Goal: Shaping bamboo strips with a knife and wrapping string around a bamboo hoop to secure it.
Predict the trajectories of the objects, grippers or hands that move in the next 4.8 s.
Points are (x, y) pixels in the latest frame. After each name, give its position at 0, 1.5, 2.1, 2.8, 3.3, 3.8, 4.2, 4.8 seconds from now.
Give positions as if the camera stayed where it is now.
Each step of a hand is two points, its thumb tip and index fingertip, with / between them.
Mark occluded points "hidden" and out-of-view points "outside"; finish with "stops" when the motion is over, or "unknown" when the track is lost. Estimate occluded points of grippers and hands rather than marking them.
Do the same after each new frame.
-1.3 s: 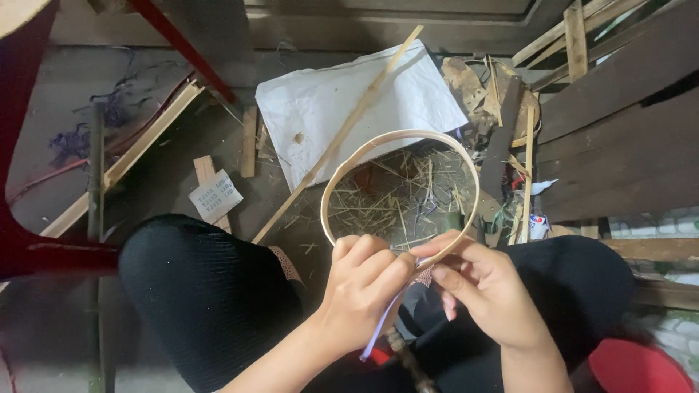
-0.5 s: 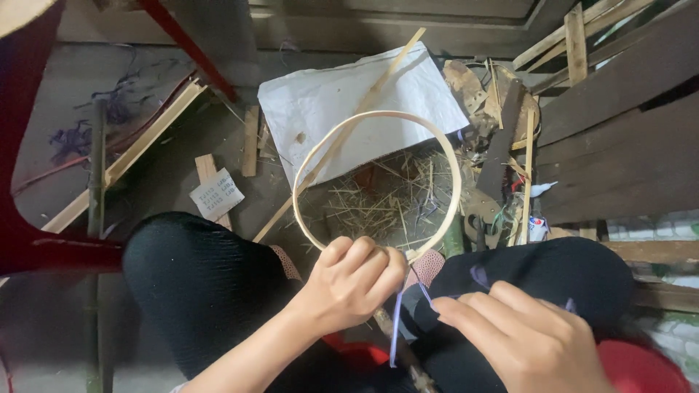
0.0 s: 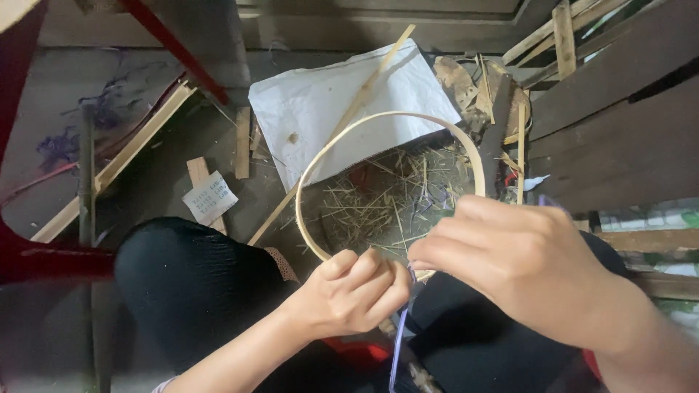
bamboo hoop: (390, 196) (425, 234) (401, 182) (404, 187) (355, 165) (368, 174) (376, 180) (387, 195)
purple plastic string: (410, 286) (408, 265) (363, 204) (365, 208) (377, 242) (391, 259) (396, 267) (396, 278)
left hand: (404, 268)/(401, 266) (423, 298)/(426, 290) (363, 209)/(375, 237) (368, 218)/(385, 220) (381, 234)/(380, 222) (387, 242)/(390, 230) (389, 246)/(396, 237) (395, 273)/(403, 251)
right hand: (440, 263)/(425, 257) (402, 227)/(406, 207) (394, 233)/(387, 206) (382, 250)/(375, 234) (423, 269)/(427, 268) (431, 298)/(430, 320) (431, 302)/(424, 326) (418, 269)/(422, 265)

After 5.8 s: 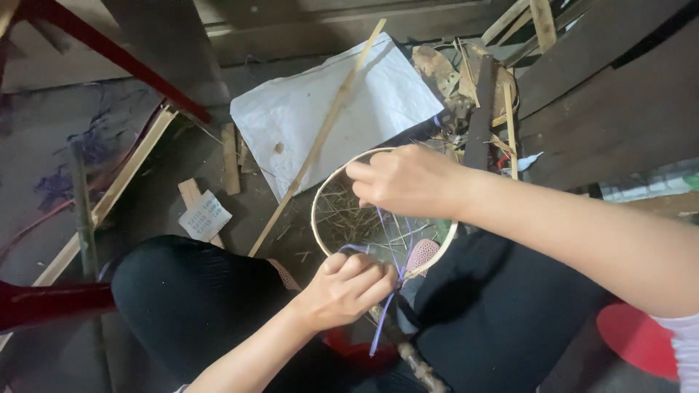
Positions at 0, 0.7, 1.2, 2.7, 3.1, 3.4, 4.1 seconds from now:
bamboo hoop: (383, 215) (366, 189) (357, 186) (372, 194) (399, 216) (410, 219) (355, 196)
purple plastic string: (393, 262) (394, 192) (354, 207) (372, 228) (377, 244) (380, 245) (363, 226)
left hand: (388, 276)/(394, 267) (384, 247)/(381, 244) (354, 211)/(357, 226) (368, 237)/(372, 238) (373, 254)/(384, 250) (374, 255)/(388, 257) (365, 238)/(368, 234)
right hand: (367, 193)/(377, 185) (416, 80)/(402, 43) (621, 70)/(586, 71) (401, 236)/(394, 251) (405, 252)/(396, 263) (398, 250)/(399, 261) (403, 254)/(420, 239)

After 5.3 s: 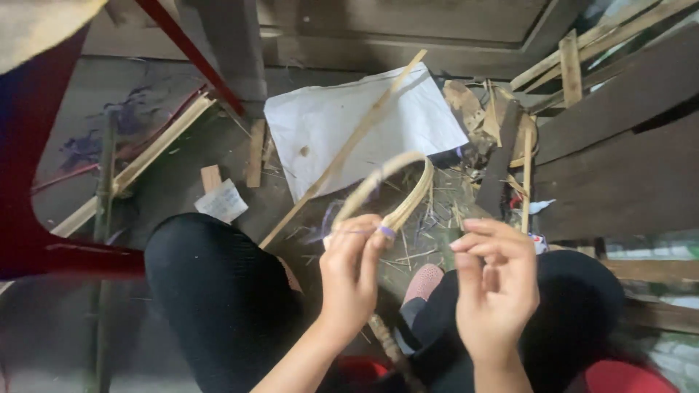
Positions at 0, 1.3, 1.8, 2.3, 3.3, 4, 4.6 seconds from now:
bamboo hoop: (381, 201) (420, 221) (396, 209) (399, 207) (405, 198) (430, 213) (446, 230)
purple plastic string: (380, 229) (393, 245) (400, 250) (397, 243) (384, 228) (397, 242) (412, 259)
left hand: (383, 241)/(388, 241) (383, 249)/(394, 254) (402, 261)/(407, 252) (392, 252)/(397, 255) (382, 232)/(396, 237) (395, 248)/(407, 259) (410, 266)/(422, 270)
right hand: (456, 252)/(475, 250) (441, 264)/(431, 285) (418, 247)/(410, 244) (415, 248)/(413, 236) (383, 303)/(378, 292) (416, 269)/(411, 264) (420, 239)/(404, 242)

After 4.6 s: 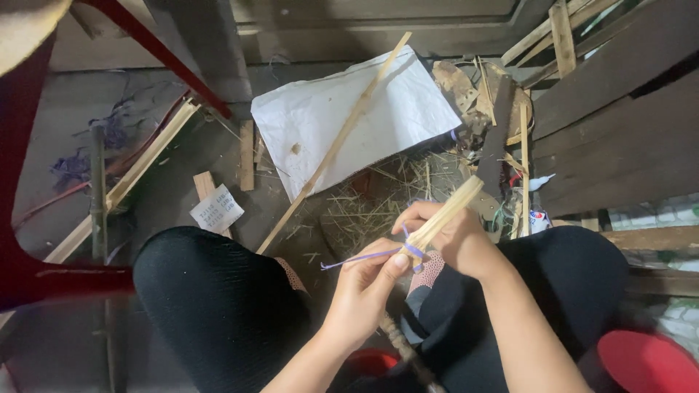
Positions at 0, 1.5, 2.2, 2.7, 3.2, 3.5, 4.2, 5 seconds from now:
bamboo hoop: (440, 218) (365, 192) (335, 176) (376, 189) (398, 190) (400, 187) (377, 187) (360, 180)
purple plastic string: (408, 250) (368, 220) (355, 221) (352, 248) (362, 244) (372, 244) (359, 244) (389, 228)
left hand: (405, 258)/(419, 261) (390, 247)/(392, 236) (370, 228)/(371, 212) (383, 243)/(386, 231) (404, 247)/(369, 232) (407, 255)/(393, 246) (388, 245)/(393, 239) (386, 241)/(383, 235)
right hand: (416, 229)/(400, 233) (407, 220)/(373, 194) (414, 279)/(423, 239) (394, 238)/(390, 228) (408, 237)/(404, 232) (410, 238)/(403, 232) (400, 233)/(394, 226) (417, 248)/(419, 243)

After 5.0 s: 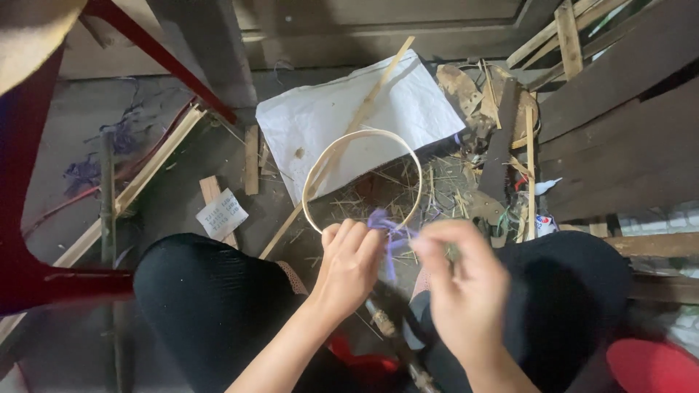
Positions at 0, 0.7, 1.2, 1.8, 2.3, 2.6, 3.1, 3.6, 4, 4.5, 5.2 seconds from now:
bamboo hoop: (362, 186) (336, 168) (390, 185) (406, 205) (386, 183) (404, 194) (389, 187) (428, 216) (425, 213) (411, 199) (406, 198)
purple plastic string: (389, 233) (379, 277) (378, 268) (410, 247) (395, 247) (423, 263) (391, 258) (412, 254) (413, 253) (397, 239) (395, 232)
left hand: (388, 246)/(384, 240) (363, 213)/(359, 219) (374, 226)/(383, 236) (406, 259)/(402, 268) (387, 241)/(395, 242) (408, 256)/(409, 256) (394, 241)/(399, 243) (401, 264)/(408, 271) (410, 265)/(413, 269) (397, 254)/(406, 261) (393, 248)/(405, 249)
right hand: (416, 253)/(418, 248) (440, 380)/(429, 390) (370, 378)/(376, 383) (409, 259)/(404, 235) (398, 303)/(416, 322) (414, 333)/(416, 346) (360, 330)/(362, 330) (400, 304)/(393, 297) (426, 253)/(418, 247) (434, 257)/(422, 248) (413, 258)/(407, 251)

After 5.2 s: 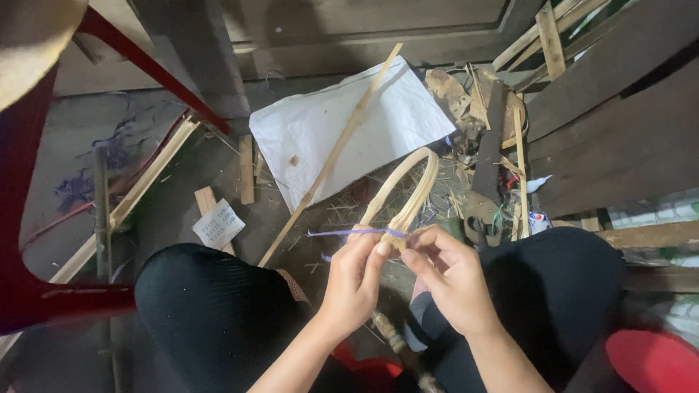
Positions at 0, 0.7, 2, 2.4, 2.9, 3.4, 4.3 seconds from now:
bamboo hoop: (398, 199) (383, 191) (385, 200) (390, 198) (391, 203) (399, 214) (398, 215)
purple plastic string: (388, 233) (477, 225) (475, 240) (479, 263) (469, 255) (465, 209) hidden
left hand: (387, 247)/(398, 248) (375, 239)/(384, 247) (408, 256)/(400, 256) (419, 260)/(410, 253) (417, 267)/(411, 257) (424, 278)/(418, 265) (425, 280)/(418, 264)
right hand: (406, 257)/(401, 250) (482, 233)/(475, 219) (485, 268)/(471, 239) (479, 257)/(468, 229) (458, 283)/(448, 284) (462, 241)/(461, 222) (429, 262)/(437, 261)

